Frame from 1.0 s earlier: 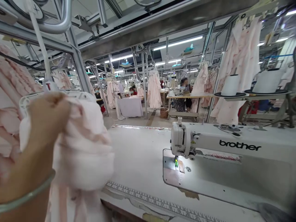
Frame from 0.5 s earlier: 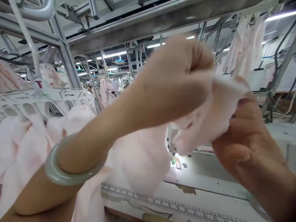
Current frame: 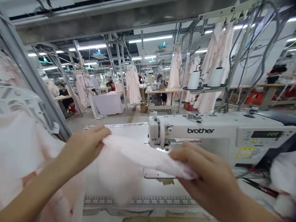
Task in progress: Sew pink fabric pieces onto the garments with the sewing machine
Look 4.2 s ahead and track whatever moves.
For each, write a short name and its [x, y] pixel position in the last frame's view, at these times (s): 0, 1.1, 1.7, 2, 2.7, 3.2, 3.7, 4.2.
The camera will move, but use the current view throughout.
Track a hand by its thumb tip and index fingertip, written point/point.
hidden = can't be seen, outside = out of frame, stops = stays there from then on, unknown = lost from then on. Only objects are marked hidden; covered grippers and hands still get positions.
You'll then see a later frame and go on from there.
small pink fabric piece: [129, 162] [140, 179] [139, 176] [139, 172] [136, 164] [135, 167] [132, 165] [133, 164]
left hand: [101, 143]/[106, 141] [142, 175]/[150, 167] [147, 163]/[156, 161] [147, 161]/[155, 159] [147, 167]/[158, 172] [151, 163]/[157, 161] [152, 159]/[154, 160] [149, 165]/[158, 166]
right hand: [180, 164]/[171, 164] [162, 175]/[157, 172] [161, 178]/[161, 172] [161, 177]/[160, 171] [162, 177]/[158, 168] [160, 170]/[158, 163] [156, 160]/[158, 162] [160, 170]/[160, 169]

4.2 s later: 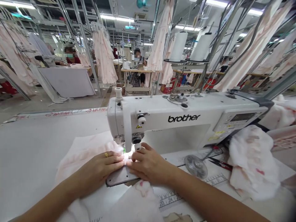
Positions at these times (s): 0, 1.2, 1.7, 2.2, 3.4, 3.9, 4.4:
small pink fabric piece: [88, 173] [87, 195] [62, 186] [66, 197] [72, 174] [75, 173] [75, 171]
left hand: [114, 166]/[127, 164] [109, 154]/[121, 150] [107, 180]/[113, 167] [117, 213]/[131, 189] [116, 171]/[127, 156] [117, 173]/[127, 159] [117, 158]/[118, 163]
right hand: [129, 170]/[129, 167] [133, 195]/[137, 184] [125, 179]/[125, 169] [127, 185]/[122, 175] [128, 169]/[127, 166] [132, 163]/[130, 162] [127, 157]/[128, 158]

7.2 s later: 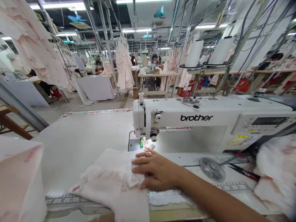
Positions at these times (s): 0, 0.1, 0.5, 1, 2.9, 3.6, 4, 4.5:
small pink fabric piece: [118, 182] [116, 176] [122, 179] [124, 182] hidden hidden hidden hidden
pink floral garment: [21, 182] [21, 182] [21, 182] [21, 182] hidden [67, 202] [91, 173] [107, 157]
right hand: [141, 192]/[132, 175] [142, 189]/[134, 173] [144, 168]/[142, 158] [145, 163]/[141, 157] [121, 188]/[120, 167] [127, 202]/[118, 177] [150, 176]/[138, 164] [144, 163]/[143, 162]

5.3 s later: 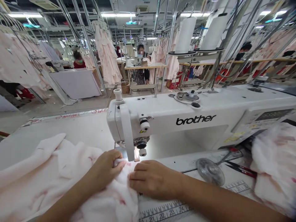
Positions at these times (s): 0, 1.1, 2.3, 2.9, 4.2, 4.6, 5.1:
pink floral garment: [72, 179] [71, 183] [72, 192] [56, 197] [57, 194] [60, 195] [63, 192]
left hand: [122, 160]/[118, 166] [124, 156]/[124, 160] [123, 152]/[118, 158] [107, 187]/[110, 187] [121, 185]/[128, 177] [111, 198]/[122, 187] [121, 194]/[129, 193]
right hand: [133, 184]/[134, 185] [135, 174]/[132, 169] [137, 171]/[137, 165] outside/[137, 217] [136, 196]/[140, 194] [138, 210]/[145, 213] [137, 201]/[143, 204]

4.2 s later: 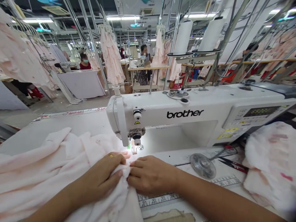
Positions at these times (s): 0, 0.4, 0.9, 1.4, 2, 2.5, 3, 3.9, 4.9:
small pink fabric piece: hidden hidden hidden [122, 194] [121, 199] [123, 197] [126, 198] [123, 198] [124, 202]
pink floral garment: [65, 173] [68, 174] [70, 173] [64, 168] [57, 172] [69, 167] [73, 163] [66, 166] [59, 164]
left hand: [119, 171]/[125, 166] [109, 182]/[120, 173] [118, 180]/[125, 179] [119, 153]/[117, 154] [117, 157]/[120, 161] [116, 163]/[122, 158] [120, 170]/[132, 165] [121, 166]/[129, 170] [122, 155]/[129, 154]
right hand: [131, 182]/[135, 181] [133, 194]/[139, 197] [133, 186]/[138, 190] [127, 172]/[132, 167] [129, 167]/[118, 169] [134, 171]/[138, 168] [134, 170]/[138, 170] [134, 164]/[132, 161] [135, 156]/[136, 154]

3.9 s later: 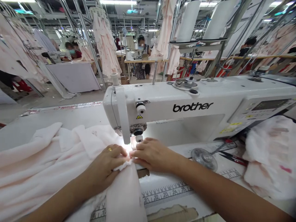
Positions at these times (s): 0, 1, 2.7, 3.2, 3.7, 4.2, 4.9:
pink floral garment: [58, 166] [49, 165] [42, 212] outside [38, 214] [51, 195] [72, 168]
left hand: [121, 163]/[129, 166] [121, 151]/[128, 150] outside unknown
right hand: [134, 160]/[132, 157] [136, 153]/[136, 150] outside outside outside outside outside/[148, 221]

